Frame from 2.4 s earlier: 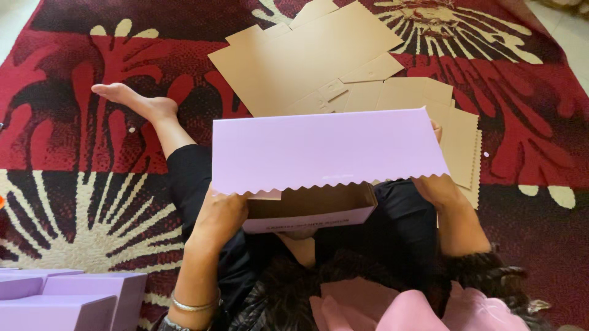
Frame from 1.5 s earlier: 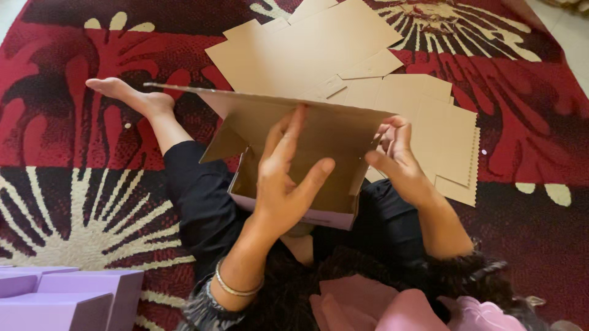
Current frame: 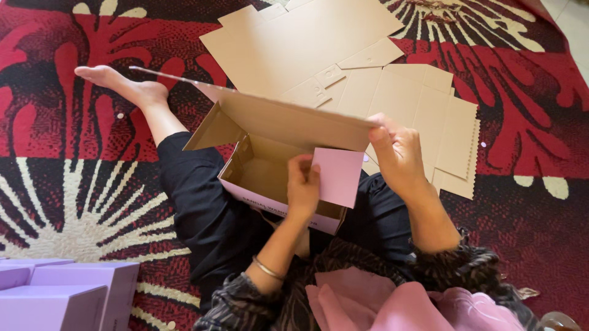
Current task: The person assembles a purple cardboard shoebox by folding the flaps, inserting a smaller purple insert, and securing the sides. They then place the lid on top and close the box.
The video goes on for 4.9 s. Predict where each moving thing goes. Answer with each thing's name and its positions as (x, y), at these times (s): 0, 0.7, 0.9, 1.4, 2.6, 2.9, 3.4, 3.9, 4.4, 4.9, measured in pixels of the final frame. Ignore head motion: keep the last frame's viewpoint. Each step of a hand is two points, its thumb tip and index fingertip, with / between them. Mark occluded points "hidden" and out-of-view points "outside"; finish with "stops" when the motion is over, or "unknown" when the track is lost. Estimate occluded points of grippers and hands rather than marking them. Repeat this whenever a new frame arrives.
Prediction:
purple cardboard shoebox: (285, 161) (288, 165) (285, 156) (343, 138) (311, 169) (312, 172) (313, 171) (311, 176) (313, 177) (311, 186)
left hand: (317, 165)/(309, 153) (358, 188)/(356, 194) (358, 185)/(356, 191) (247, 150)/(196, 138) (239, 208)/(228, 147) (239, 196)/(226, 157) (247, 197)/(230, 158) (242, 203)/(214, 138) (235, 202)/(212, 142) (181, 264)/(193, 157)
right hand: (373, 128)/(359, 134) (374, 146)/(364, 141) (365, 155)/(358, 144) (459, 71)/(454, 96) (408, 124)/(381, 109) (415, 130)/(387, 110) (417, 162)/(415, 112) (391, 199)/(407, 126) (387, 192)/(382, 160) (419, 172)/(419, 158)

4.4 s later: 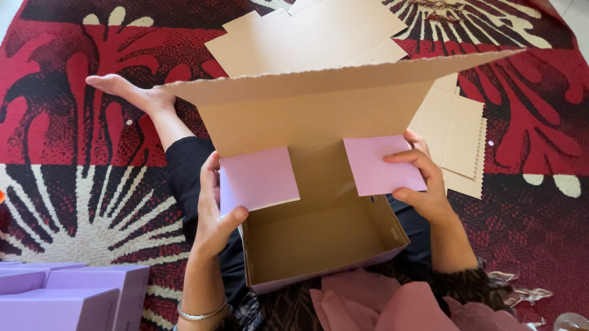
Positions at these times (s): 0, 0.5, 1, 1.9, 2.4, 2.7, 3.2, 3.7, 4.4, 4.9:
purple cardboard shoebox: (320, 179) (319, 189) (316, 199) (311, 191) (316, 187) stops
left hand: (245, 206)/(220, 146) (192, 268)/(202, 161) (157, 214)/(176, 179) (170, 183)/(171, 170) (225, 211)/(224, 171) (220, 198)/(233, 169) (254, 189)/(244, 162) (239, 174)/(230, 154) (236, 185)/(209, 146) (259, 203)/(252, 169)
right hand: (395, 193)/(390, 162) (427, 173)/(427, 159) (428, 190)/(434, 125) (400, 144)/(401, 130) (405, 143)/(400, 131) (393, 140)/(387, 125) (485, 117)/(426, 90) (455, 114)/(402, 101) (387, 194)/(411, 119) (383, 188)/(423, 98)

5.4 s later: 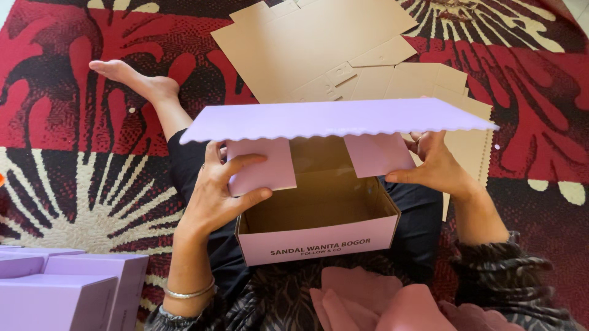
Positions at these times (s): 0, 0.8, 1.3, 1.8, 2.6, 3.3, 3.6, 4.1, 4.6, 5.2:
purple cardboard shoebox: (319, 182) (320, 185) (322, 188) (353, 227) (340, 225) (340, 227) (341, 229) (344, 230) (343, 235) (344, 237)
left hand: (268, 194)/(260, 159) (247, 154)/(234, 129) (225, 133)/(222, 124) (247, 158)/(261, 134) (266, 167)/(258, 162) (260, 193)/(270, 180) (249, 202)/(269, 177) (255, 206)/(258, 160) (273, 192)/(272, 182) (293, 193)/(294, 184)
right hand: (390, 178)/(424, 97) (389, 144)/(406, 133) (392, 116)/(408, 111) (411, 131)/(417, 131) (370, 153)/(378, 146) (377, 162)/(371, 162) (395, 167)/(375, 165) (375, 190)/(364, 163) (375, 195)/(371, 170) (379, 187)/(384, 176)

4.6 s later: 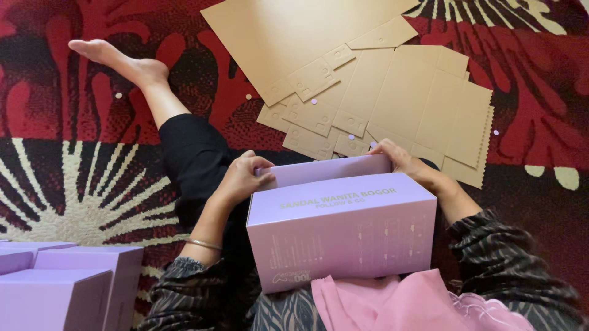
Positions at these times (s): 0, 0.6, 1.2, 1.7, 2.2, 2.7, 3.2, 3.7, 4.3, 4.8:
purple cardboard shoebox: (341, 222) (342, 224) (328, 188) (325, 208) (324, 212) (300, 205) (293, 237) (309, 242) (319, 224) (332, 223)
left hand: (269, 180)/(268, 170) (291, 181)/(291, 172) (288, 153)/(298, 140) (314, 170)/(320, 148) (303, 176)/(313, 153) (273, 179)/(282, 154) (287, 229)/(293, 199) (309, 248)/(314, 217) (226, 263)/(202, 211) (294, 285)/(261, 234)
right hand: (373, 182)/(369, 156) (377, 174)/(382, 162) (379, 141)/(369, 135) (373, 173)/(359, 151) (416, 238)/(428, 147) (390, 257)/(395, 199) (387, 232)/(375, 212) (421, 211)/(418, 194) (384, 225)/(375, 176) (407, 199)/(399, 165)

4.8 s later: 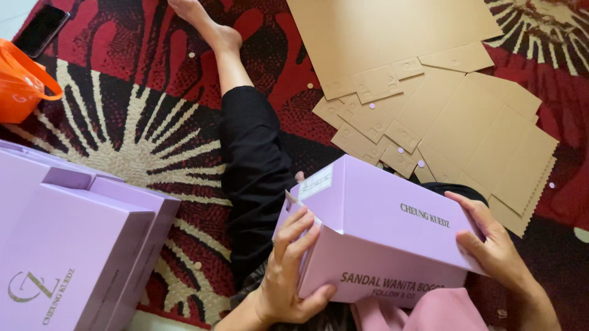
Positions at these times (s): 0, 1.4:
purple cardboard shoebox: (373, 234) (399, 232)
left hand: (326, 285)/(309, 226) (359, 286)/(319, 206)
right hand: (456, 231)/(452, 196) (496, 261)/(488, 199)

